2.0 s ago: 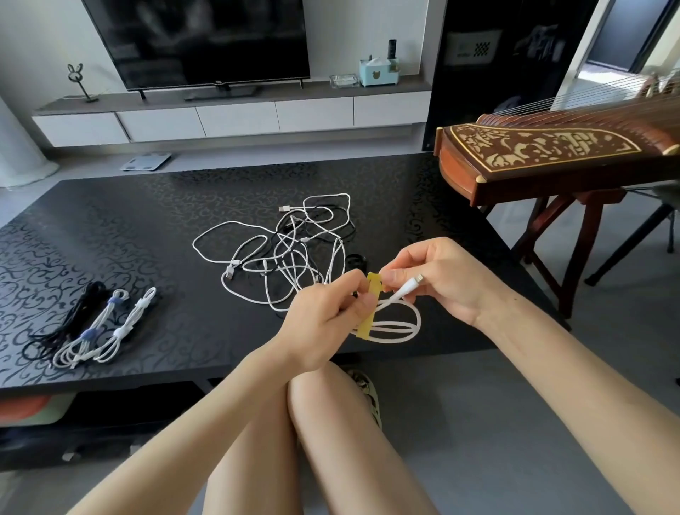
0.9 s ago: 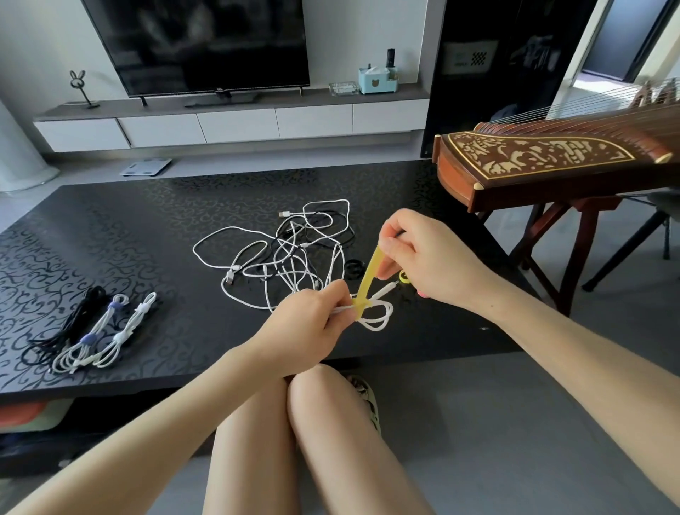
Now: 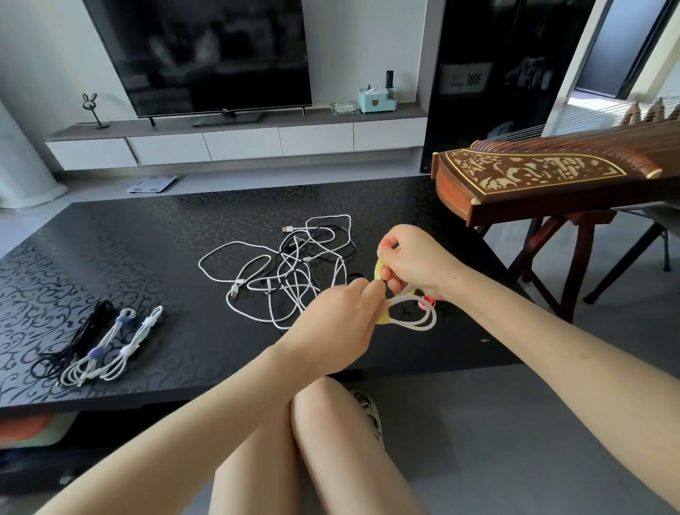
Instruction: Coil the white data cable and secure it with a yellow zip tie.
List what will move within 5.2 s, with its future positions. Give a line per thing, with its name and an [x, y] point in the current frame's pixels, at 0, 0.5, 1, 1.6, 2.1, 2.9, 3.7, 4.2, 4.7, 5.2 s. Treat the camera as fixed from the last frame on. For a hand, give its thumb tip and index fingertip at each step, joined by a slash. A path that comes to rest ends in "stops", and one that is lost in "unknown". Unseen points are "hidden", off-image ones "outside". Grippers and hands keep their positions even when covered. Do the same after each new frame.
white data cable with a yellow band: [395, 312] [403, 315] [367, 300] [351, 299] [352, 295] [355, 288] [363, 262] [371, 258] [335, 286] [342, 282]
yellow cable tie: [380, 287] [396, 296] [382, 281] [378, 307] [388, 289] [373, 267] [357, 272] [351, 259] [347, 264] [323, 274]
left hand: [383, 297]/[370, 304] [371, 312]/[385, 310] [363, 275]/[369, 289] [349, 288]/[357, 295] [363, 301]/[371, 307] [369, 267]/[361, 278] [345, 266]/[343, 280] [356, 269]/[345, 286] [342, 266]/[349, 265] [346, 264]/[344, 280]
right hand: [386, 247]/[376, 257] [404, 263]/[394, 262] [407, 286]/[394, 280] [404, 336]/[380, 334] [388, 296]/[365, 291] [378, 269]/[360, 271] [363, 281]/[357, 298] [379, 248]/[364, 272] [351, 261]/[333, 263] [344, 260]/[335, 267]

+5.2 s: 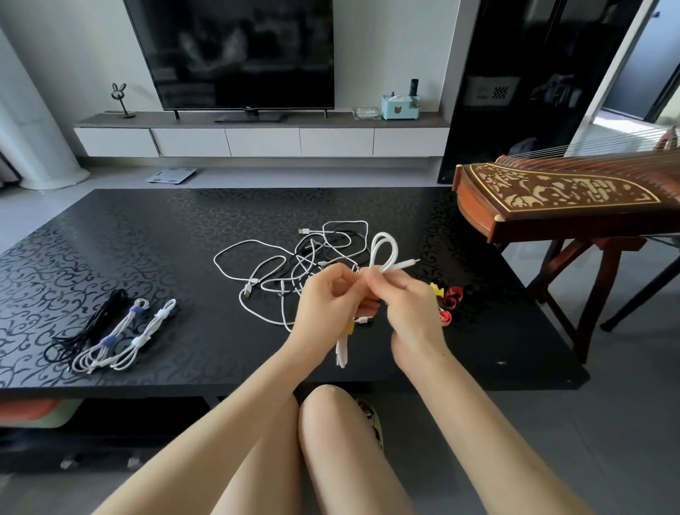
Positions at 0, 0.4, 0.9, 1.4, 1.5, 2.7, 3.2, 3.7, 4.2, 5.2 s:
white data cable with a yellow band: [361, 292] [295, 315] [98, 321] [97, 304] stops
yellow cable tie: [344, 283] [326, 288] [165, 302] [147, 313] [147, 313] [147, 313] hidden hidden hidden hidden
white data cable: hidden hidden [286, 315] [303, 317] [303, 317] [316, 189] [288, 97] [344, 192] [358, 222] [263, 225]
left hand: [370, 275]/[366, 292] [325, 305]/[329, 312] [166, 311]/[158, 315] [194, 309]/[192, 304] [232, 311]/[235, 310] [263, 248]/[262, 229] [294, 55]/[296, 69] [256, 26]/[289, 95] [276, 128]/[293, 132] [246, 119]/[299, 155]
right hand: [368, 270]/[358, 277] [328, 280]/[310, 294] [279, 316]/[268, 327] [335, 315]/[332, 312] [350, 315]/[348, 311] [353, 63]/[348, 69] outside [331, 58]/[331, 64] [303, 154]/[308, 145] [252, 164]/[246, 166]

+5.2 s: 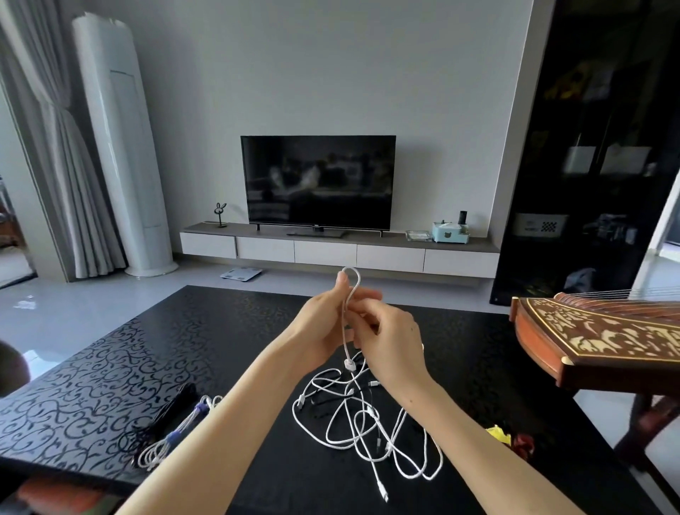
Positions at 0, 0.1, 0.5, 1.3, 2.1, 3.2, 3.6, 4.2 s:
white data cable: [348, 356] [352, 352] [346, 333] [359, 338] [346, 349] [361, 347] [339, 338] [344, 341]
left hand: [346, 272]/[383, 301] [341, 269]/[372, 298] [314, 259]/[325, 282] [339, 265]/[371, 280] [349, 229]/[347, 278] [366, 300]/[372, 306] [337, 281]/[335, 288] [323, 280]/[330, 287]
right hand: [347, 306]/[341, 306] [346, 314]/[339, 310] [346, 348]/[346, 368] [359, 355]/[342, 364] [379, 280]/[373, 291] [366, 269]/[369, 285] [376, 339]/[353, 318] [356, 372]/[347, 363]

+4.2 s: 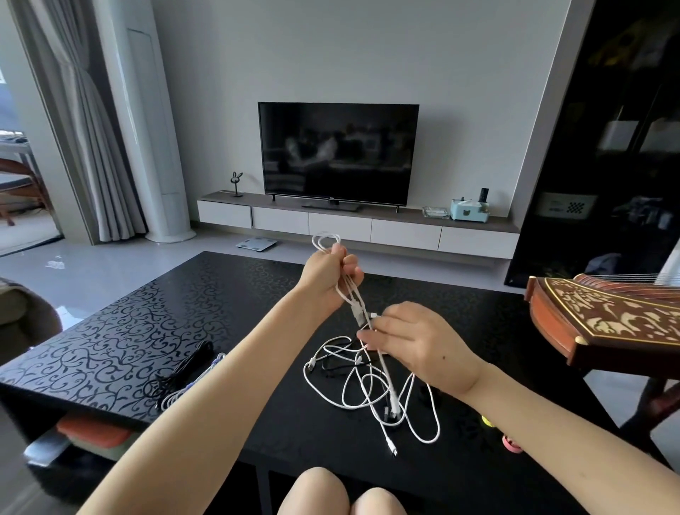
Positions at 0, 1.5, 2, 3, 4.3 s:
white data cable: [357, 305] [378, 335] [401, 367] [394, 381] [429, 419]
yellow cable tie: hidden hidden hidden [497, 405] [511, 418]
left hand: [339, 245]/[345, 252] [396, 300]/[396, 321] [422, 326]/[431, 360] [396, 350]/[403, 360] [452, 386]/[462, 420]
right hand: [368, 333]/[360, 325] [421, 310]/[423, 318] [427, 322]/[438, 334] [494, 418]/[489, 422] [515, 414]/[501, 419]

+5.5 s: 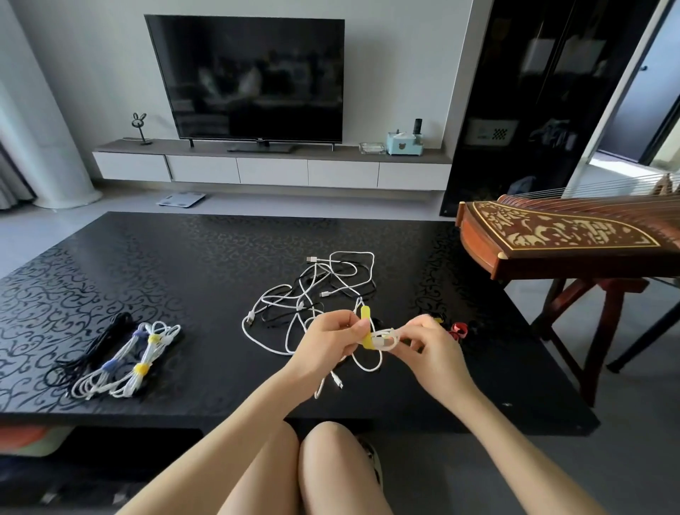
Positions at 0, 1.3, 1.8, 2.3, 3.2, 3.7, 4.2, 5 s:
white data cable: [358, 345] [366, 354] [372, 355] [386, 361] [399, 356] [383, 359] [370, 340] [406, 371]
yellow cable tie: [368, 329] [360, 338] [369, 339] [388, 324] [399, 323] [399, 347] [386, 340] [406, 335]
left hand: [366, 318]/[360, 342] [364, 327]/[351, 352] [368, 329]/[350, 353] [385, 352]/[372, 381] [387, 345]/[385, 350] [394, 346]/[395, 346] [376, 304]/[379, 317] [393, 365]/[385, 376]
right hand: [380, 340]/[383, 344] [366, 324]/[358, 324] [371, 305]/[372, 319] [385, 271]/[384, 281] [399, 321]/[394, 295] [386, 350]/[382, 346] [380, 357]/[380, 375] [413, 324]/[393, 341]

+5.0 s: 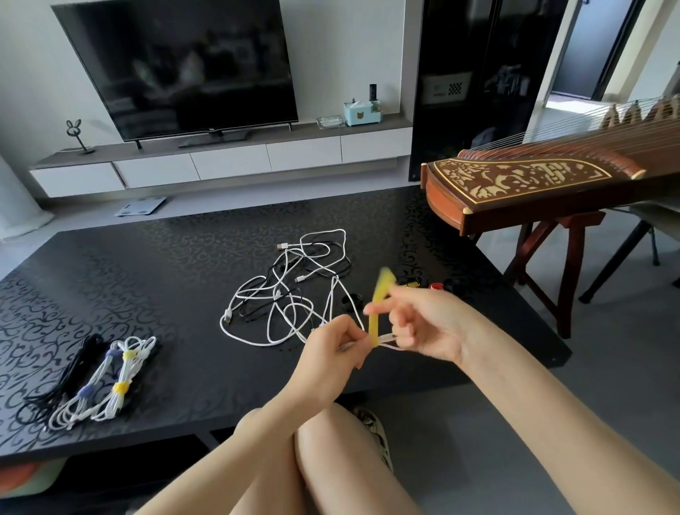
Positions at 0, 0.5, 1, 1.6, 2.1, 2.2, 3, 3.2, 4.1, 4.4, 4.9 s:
white data cable: [381, 340] [346, 355] [340, 370] [372, 315] [381, 320] [383, 321] [343, 352] [377, 315] [347, 344] [344, 340] [377, 327]
yellow cable tie: [377, 305] [360, 314] [358, 339] [360, 326] [370, 306] [372, 302] [361, 324] [363, 320] [361, 306] [356, 303] [379, 294]
left hand: [369, 336]/[361, 348] [354, 313]/[367, 317] [352, 333]/[343, 345] [348, 313]/[356, 320] [365, 320]/[362, 325] [364, 319]/[364, 327] [349, 316]/[324, 315] [353, 320]/[346, 329] [359, 306]/[353, 308] [344, 301]/[326, 310] [351, 301]/[350, 307]
right hand: [382, 293]/[365, 313] [370, 317]/[357, 319] [357, 354]/[361, 375] [357, 335]/[348, 347] [371, 302]/[364, 319] [395, 281]/[381, 308] [362, 334]/[356, 357] [370, 325]/[366, 351] [360, 310]/[342, 289] [357, 315]/[341, 314] [377, 289]/[367, 308]

